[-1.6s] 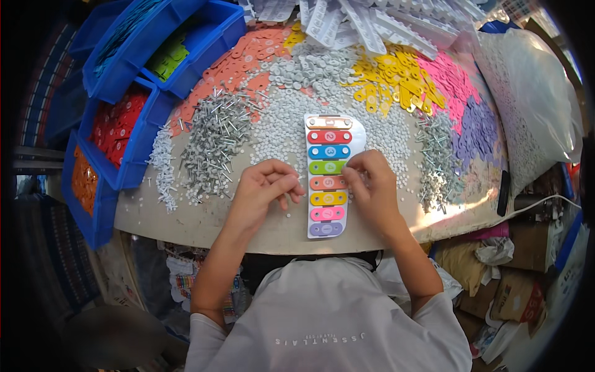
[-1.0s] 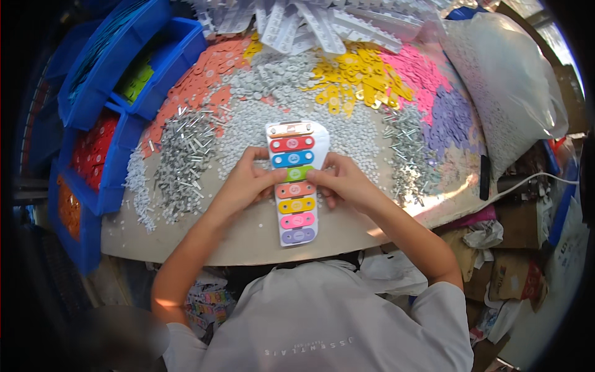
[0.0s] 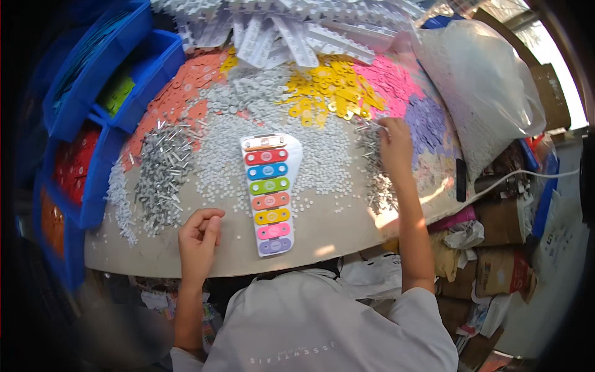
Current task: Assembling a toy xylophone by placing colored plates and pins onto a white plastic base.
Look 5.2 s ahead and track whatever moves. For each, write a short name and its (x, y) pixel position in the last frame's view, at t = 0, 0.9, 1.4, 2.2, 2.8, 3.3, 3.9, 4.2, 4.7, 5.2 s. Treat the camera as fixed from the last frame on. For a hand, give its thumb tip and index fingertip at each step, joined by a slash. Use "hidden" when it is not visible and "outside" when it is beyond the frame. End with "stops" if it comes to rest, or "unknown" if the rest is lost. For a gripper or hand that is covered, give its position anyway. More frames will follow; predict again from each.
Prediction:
small white pin: hidden hidden hidden hidden hidden hidden hidden hidden (211, 230) (267, 214)
left hand: (221, 219)/(223, 212) (138, 226)/(135, 223) (121, 221)/(119, 223) (255, 199)/(257, 197) (280, 199)/(273, 172) (278, 197)/(265, 175) (129, 242)/(128, 237) (123, 238)/(122, 235) (216, 232)/(212, 225) (264, 216)/(267, 214)
right hand: (383, 129)/(384, 124) (374, 156)/(375, 151) (303, 189)/(299, 187) (290, 195)/(299, 206) (290, 195)/(295, 208) (295, 192)/(300, 206) (318, 180)/(319, 182) (387, 130)/(390, 129) (370, 149)/(373, 145) (299, 214)/(299, 211)

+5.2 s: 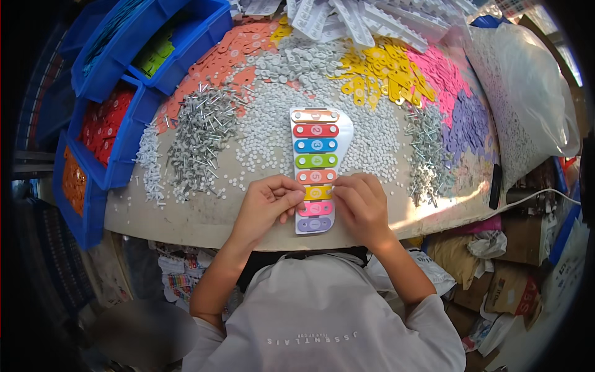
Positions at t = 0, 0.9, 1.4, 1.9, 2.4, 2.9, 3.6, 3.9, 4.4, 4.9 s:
small white pin: hidden hidden hidden hidden hidden (365, 178) (328, 209) stops
left hand: (300, 193)/(303, 191) (305, 192)/(293, 187) (305, 192)/(294, 186) (253, 209)/(254, 210) (153, 203)/(153, 201) (160, 206)/(158, 201) (294, 217)/(297, 209) (302, 213)/(303, 207) (316, 213)/(309, 181) (310, 208)/(307, 180)
right hand: (337, 195)/(338, 192) (325, 195)/(332, 210) (325, 192)/(334, 213) (447, 118)/(450, 125) (445, 123)/(446, 126) (369, 176)/(374, 175) (330, 209)/(339, 207) (328, 208)/(338, 209) (329, 209)/(337, 218) (328, 202)/(329, 210)

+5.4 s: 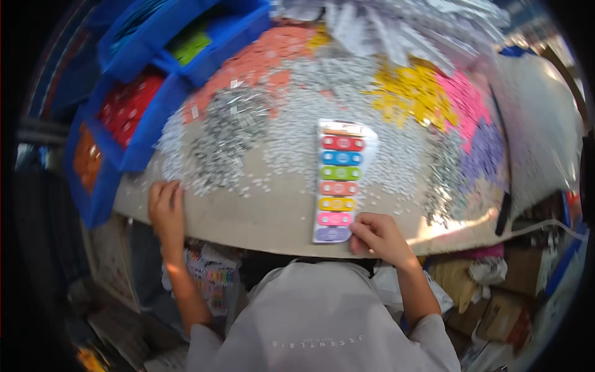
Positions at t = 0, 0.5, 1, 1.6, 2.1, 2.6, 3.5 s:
toy xylophone with colored plates: (340, 180) (340, 180) (340, 180) (340, 180) (342, 180) (346, 174) (217, 303)
small white pin: hidden hidden (248, 205) (321, 235) hidden hidden hidden
small white pin: hidden hidden (448, 153) (342, 233) hidden hidden hidden
left hand: (177, 190)/(174, 184) (178, 184)/(174, 182) (247, 208)/(244, 200) (316, 241)/(318, 234) (332, 233)/(320, 222) (337, 238)/(327, 213) (210, 301)/(213, 296)
right hand: (352, 225)/(353, 239) (458, 150)/(459, 148) (447, 160)/(450, 156) (343, 240)/(347, 235) (348, 232)/(355, 230) (349, 228)/(358, 227) (286, 228)/(284, 222)

